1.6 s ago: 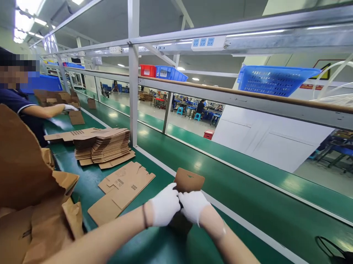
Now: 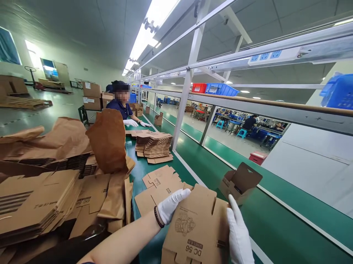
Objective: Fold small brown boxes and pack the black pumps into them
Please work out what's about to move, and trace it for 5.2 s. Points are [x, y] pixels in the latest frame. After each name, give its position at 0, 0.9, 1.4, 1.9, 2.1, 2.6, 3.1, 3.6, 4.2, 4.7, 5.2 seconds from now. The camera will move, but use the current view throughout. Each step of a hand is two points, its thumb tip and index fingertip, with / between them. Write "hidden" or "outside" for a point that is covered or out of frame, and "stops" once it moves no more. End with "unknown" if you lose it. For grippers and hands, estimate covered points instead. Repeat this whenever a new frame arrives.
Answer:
small brown cardboard box: [197, 227] [220, 235] [227, 226] [227, 227] [231, 215] [237, 217] [208, 183] [207, 189] [196, 193] [222, 208] [213, 222]
left hand: [189, 189]/[198, 199] [205, 196]/[197, 198] [220, 209]/[223, 202] [214, 210]/[217, 199] [210, 205]/[216, 207] [209, 206]/[209, 218] [182, 166]/[185, 165] [179, 171]/[185, 167] [170, 173]/[176, 172] [184, 195]/[188, 187] [194, 201]/[198, 196]
right hand: [229, 205]/[226, 196] [248, 226]/[235, 203] [242, 227]/[236, 219] [236, 227]/[230, 213] [240, 229]/[230, 222] [238, 232]/[234, 237] [250, 206]/[242, 197] [227, 213]/[227, 200] [320, 252]/[331, 257] [247, 228]/[244, 225] unknown

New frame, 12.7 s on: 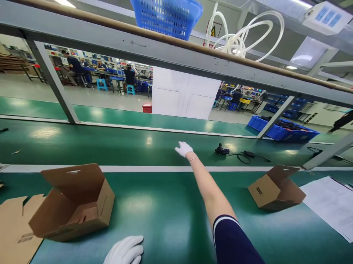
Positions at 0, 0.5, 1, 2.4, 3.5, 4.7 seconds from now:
small brown cardboard box: [74, 205] [74, 205] [74, 205] [74, 205] [74, 205] [95, 201]
black pump with cable: [222, 150] [219, 149] [198, 155] outside outside [21, 236]
right hand: [175, 148]/[178, 144] [208, 145]/[211, 143] [200, 150]/[200, 149] [104, 238]/[122, 225] outside/[78, 216] [86, 203]/[73, 193]

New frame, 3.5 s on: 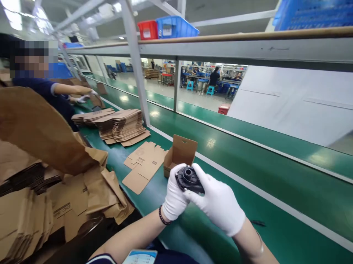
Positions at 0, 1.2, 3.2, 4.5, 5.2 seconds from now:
small brown cardboard box: [179, 156] [188, 162] [192, 161] stops
black pump with cable: [189, 180] [182, 157] hidden [190, 163] [193, 165]
left hand: [198, 188]/[184, 168] [185, 178]/[180, 149] [184, 178]/[186, 177] unknown
right hand: [188, 191]/[191, 164] [188, 160]/[182, 151] [222, 183]/[219, 185] [187, 161]/[192, 161] [194, 158]/[194, 160]

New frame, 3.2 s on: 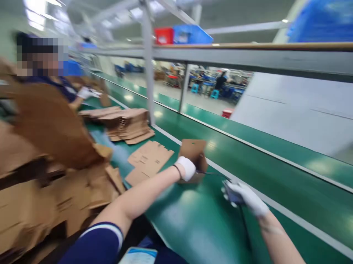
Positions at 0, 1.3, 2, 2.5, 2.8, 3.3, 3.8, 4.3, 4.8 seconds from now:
small brown cardboard box: [193, 161] [193, 161] [193, 161] [193, 161] [193, 161] [198, 163] [225, 148] [205, 121] [205, 121]
small brown cardboard box: [148, 161] [148, 161] [148, 161] [148, 161] [148, 161] [148, 161] [150, 161] [176, 177] [184, 186]
black pump with cable: hidden [193, 165] [196, 167] [200, 169] hidden hidden hidden hidden hidden
right hand: [227, 187]/[223, 189] [192, 163]/[196, 163] [199, 161]/[198, 162] [196, 169]/[197, 168] [199, 173]/[196, 168] [195, 176]/[195, 172] [223, 153]/[223, 150] [188, 164]/[191, 161] [197, 163]/[201, 164]

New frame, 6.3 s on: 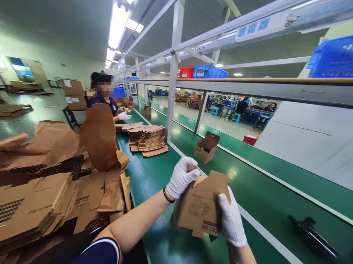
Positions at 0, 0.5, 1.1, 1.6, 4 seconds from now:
small brown cardboard box: [202, 205] [215, 192] [216, 192] [197, 171] hidden
stack of flat box blanks: [33, 205] hidden hidden hidden outside
left hand: [200, 173]/[197, 169] [204, 183]/[202, 183] [209, 206]/[209, 188] [173, 158]/[176, 156] [15, 208]/[27, 212]
right hand: [221, 193]/[213, 179] [226, 198]/[221, 194] [229, 205]/[224, 200] [222, 187]/[220, 178] [73, 209]/[75, 210]

